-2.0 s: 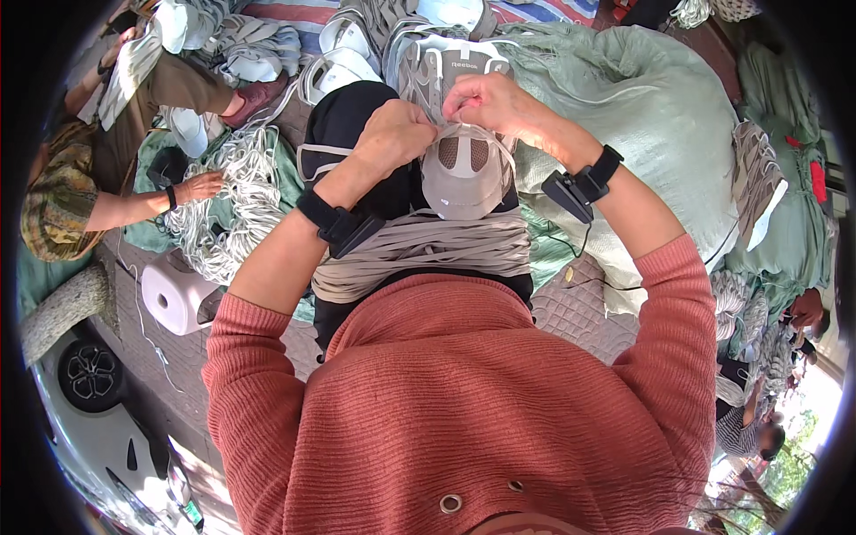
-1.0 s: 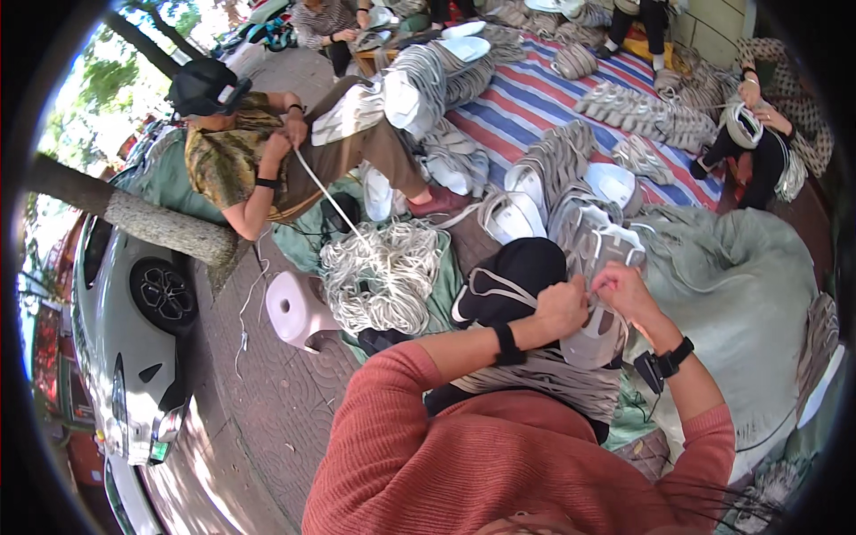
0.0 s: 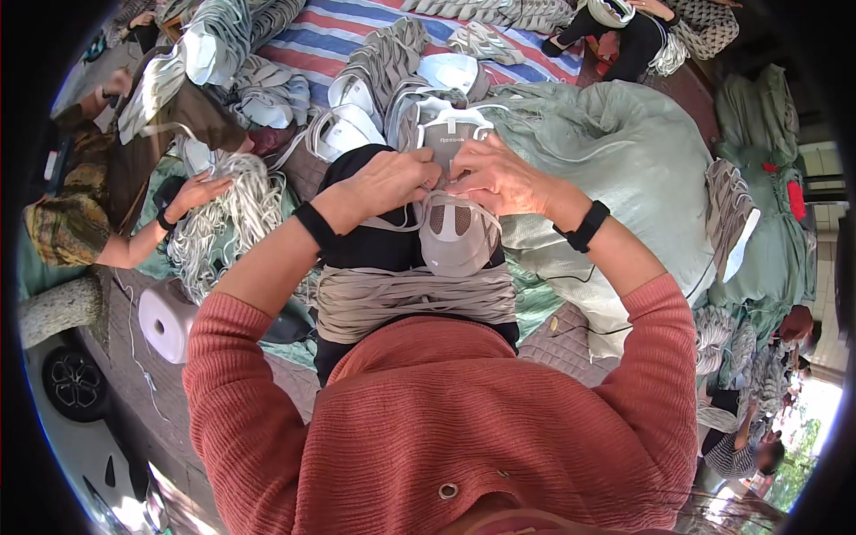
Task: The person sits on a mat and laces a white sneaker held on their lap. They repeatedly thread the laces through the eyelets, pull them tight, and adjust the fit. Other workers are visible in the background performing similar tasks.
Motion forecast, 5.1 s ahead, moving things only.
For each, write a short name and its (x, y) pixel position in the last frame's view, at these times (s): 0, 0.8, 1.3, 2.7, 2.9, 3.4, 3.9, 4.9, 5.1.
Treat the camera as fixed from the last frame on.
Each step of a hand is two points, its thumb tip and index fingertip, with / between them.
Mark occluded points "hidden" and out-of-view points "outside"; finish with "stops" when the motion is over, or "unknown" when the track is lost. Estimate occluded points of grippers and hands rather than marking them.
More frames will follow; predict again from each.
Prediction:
flat beige shoelace: (452, 199) (450, 201) (448, 193) (445, 180) (448, 180) (450, 184) (454, 147) (468, 138) (466, 152)
left hand: (418, 195)/(428, 180) (424, 197)/(422, 192) (422, 192)/(417, 187) (427, 182)/(433, 170) (430, 187)/(436, 176) (429, 188)/(438, 172) (422, 195)/(428, 171) (414, 173)/(415, 165) (425, 180)/(424, 167)
right hand: (473, 198)/(455, 197) (471, 198)/(457, 198) (447, 185)/(441, 186) (454, 172)/(450, 170) (460, 177)/(453, 175) (449, 178)/(447, 175) (529, 42)/(533, 37) (582, 21)/(576, 13) (617, 26)/(615, 21)

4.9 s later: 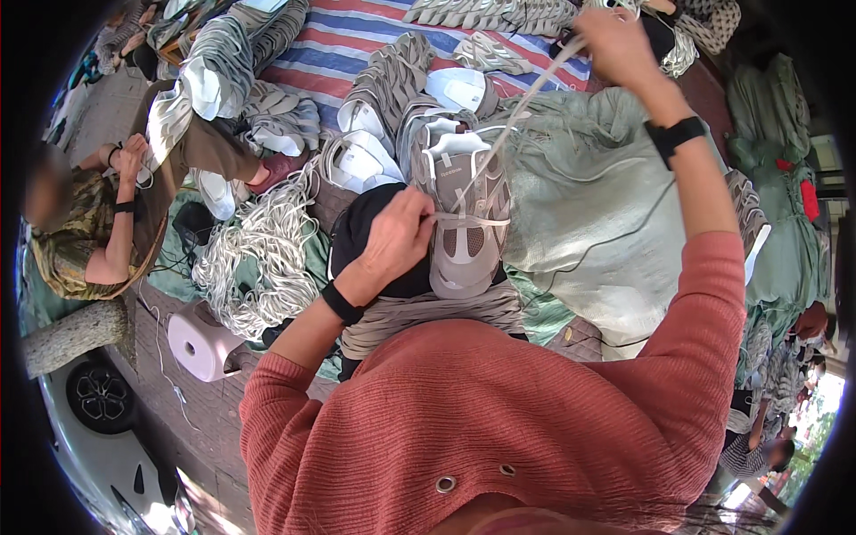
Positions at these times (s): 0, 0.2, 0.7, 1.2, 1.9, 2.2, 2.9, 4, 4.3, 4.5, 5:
taupe and white sneaker upper: (465, 211) (466, 212) (466, 213) (456, 227) (458, 226) (454, 227) (454, 227) (452, 228) (446, 226) stops
flat beige shoelace: (475, 187) (475, 190) (467, 213) (465, 238) (476, 234) (466, 236) (448, 241) (473, 248) (471, 244) (470, 248) (465, 242)
left hand: (426, 216)/(426, 210) (437, 221)/(435, 209) (456, 284)/(476, 254) (438, 303)/(465, 281) (466, 234)/(461, 223) (366, 192)/(377, 178) (177, 304)/(181, 304) (459, 215)/(459, 210) (455, 228)/(460, 217) (451, 242)/(459, 228) (449, 240)/(466, 232)
right hand: (587, 43)/(581, 35) (624, 42)/(622, 36) (440, 131)/(435, 131) (461, 147)/(452, 149) (503, 212)/(504, 221) (623, 233)/(617, 226) (660, 400)/(662, 393) (516, 251)/(511, 247) (482, 240)/(484, 238) (481, 246)/(485, 247) (471, 242)/(476, 241)

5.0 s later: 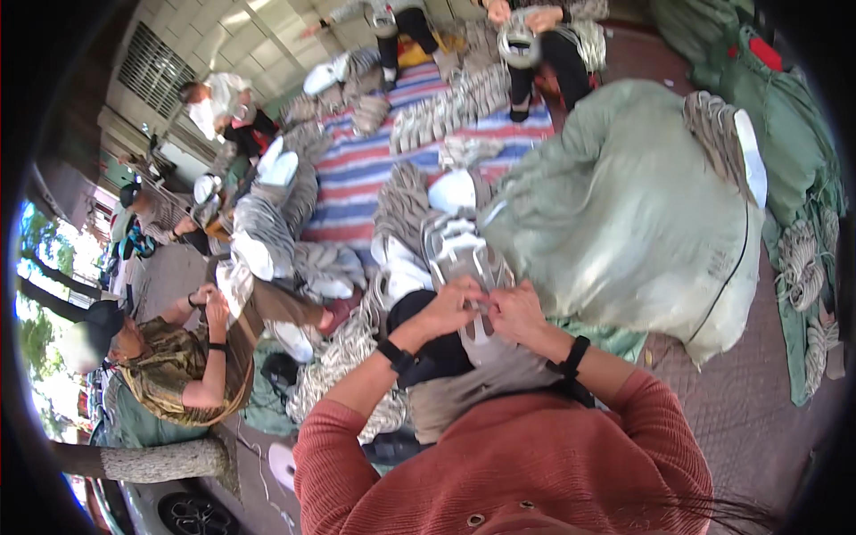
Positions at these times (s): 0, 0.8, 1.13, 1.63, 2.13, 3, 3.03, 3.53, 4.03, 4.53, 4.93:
flat beige shoelace: (483, 309) (479, 298) (481, 302) (462, 311) (481, 304) (485, 293) (485, 293) (480, 304) (481, 303) (467, 306) (451, 301)
left hand: (476, 315)/(487, 303) (479, 304)/(481, 298) (470, 296)/(470, 293) (172, 289)/(165, 286) (468, 313)/(472, 292) (482, 305)/(477, 298) (481, 306)/(476, 299) (477, 313)/(474, 307) (465, 309)/(464, 295) (408, 283)/(403, 290) (420, 267)/(415, 287)
right hand: (494, 309)/(498, 306) (496, 306)/(489, 296) (494, 312)/(488, 299) (492, 295)/(490, 297) (521, 297)/(498, 293) (503, 290)/(493, 287) (503, 291)/(494, 285) (494, 313)/(486, 303) (508, 291)/(511, 288) (496, 295)/(490, 290) (491, 302)/(492, 299)

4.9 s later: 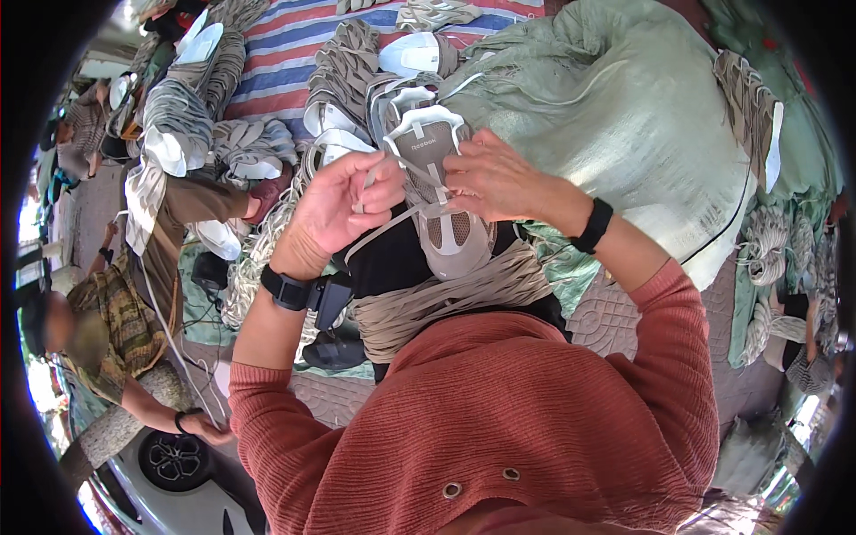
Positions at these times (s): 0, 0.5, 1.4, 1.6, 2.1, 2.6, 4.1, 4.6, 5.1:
flat beige shoelace: (425, 209) (380, 199) (474, 179) (474, 172) (441, 201) (437, 194) (442, 202) (452, 194) (454, 193)
left hand: (374, 150)/(366, 180) (123, 243)/(125, 237) (173, 357)/(161, 347) (294, 237)/(297, 219) (411, 201)/(411, 199) (425, 203)/(413, 200) (411, 210)/(410, 216) (408, 204)/(412, 188) (428, 209)/(418, 187)
right hand: (462, 197)/(463, 192) (420, 212)/(423, 205) (778, 215)/(775, 214) (760, 189)/(758, 188) (436, 175)/(435, 173) (435, 190)/(432, 187) (447, 184)/(454, 176) (544, 29)/(562, 45) (487, 167)/(480, 167)

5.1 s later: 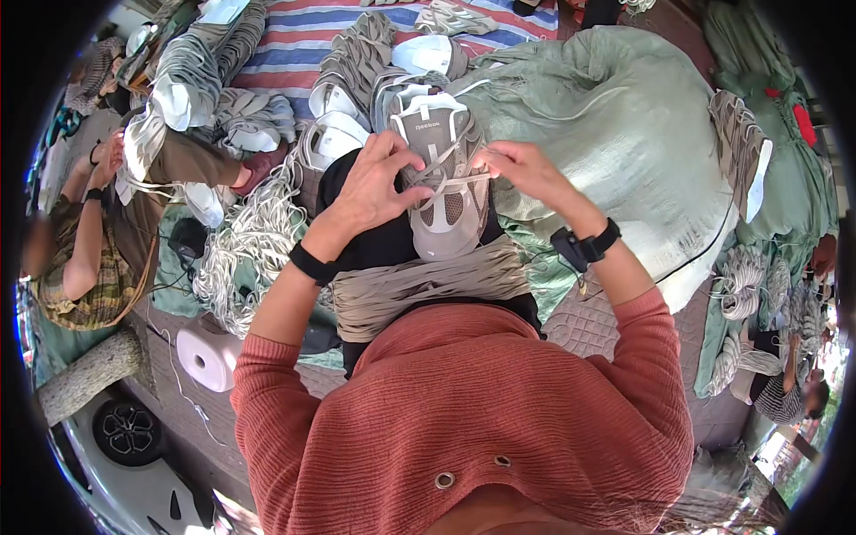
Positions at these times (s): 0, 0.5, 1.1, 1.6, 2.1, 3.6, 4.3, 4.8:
flat beige shoelace: (449, 179) (429, 181) (430, 183) (436, 186) (430, 183) (437, 184) (447, 187) (447, 191)
left hand: (423, 191)/(416, 168) (332, 106)/(335, 106) (362, 164)/(350, 164) (420, 183)/(420, 177) (409, 190)/(414, 181) (417, 184)/(410, 181) (421, 172)/(415, 160) (419, 184)/(422, 173)
right hand: (484, 160)/(477, 160) (460, 184)/(457, 172) (451, 157)/(456, 153) (437, 146)/(439, 153) (433, 160)/(429, 162) (430, 150)/(433, 148) (486, 165)/(476, 166) (469, 171)/(456, 161)

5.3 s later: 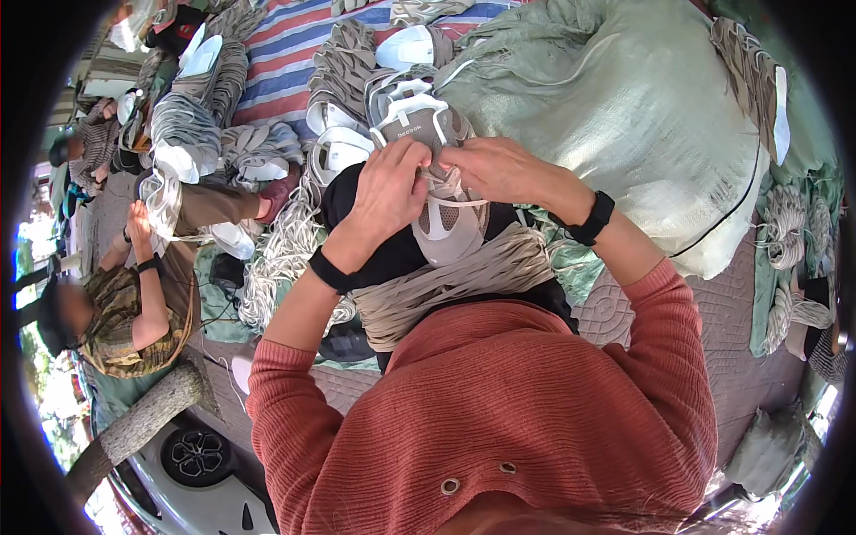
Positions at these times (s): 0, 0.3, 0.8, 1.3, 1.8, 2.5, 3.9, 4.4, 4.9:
flat beige shoelace: (445, 193) (445, 189) (441, 191) (426, 183) (408, 186) (421, 185) (454, 180) (417, 184) (426, 183)
left hand: (418, 180)/(423, 171) (433, 182)/(433, 173) (419, 187)/(415, 185) (384, 188)/(382, 162) (403, 195)/(395, 181) (406, 193)/(397, 184) (434, 163)/(423, 161) (312, 181)/(313, 170) (324, 182)/(318, 181)
right hand: (464, 170)/(455, 165) (461, 171)/(453, 164) (461, 171)/(449, 167) (443, 179)/(437, 168) (422, 183)/(422, 177) (416, 175)/(419, 179) (482, 129)/(469, 119) (472, 146)/(471, 144) (467, 168)/(470, 165)

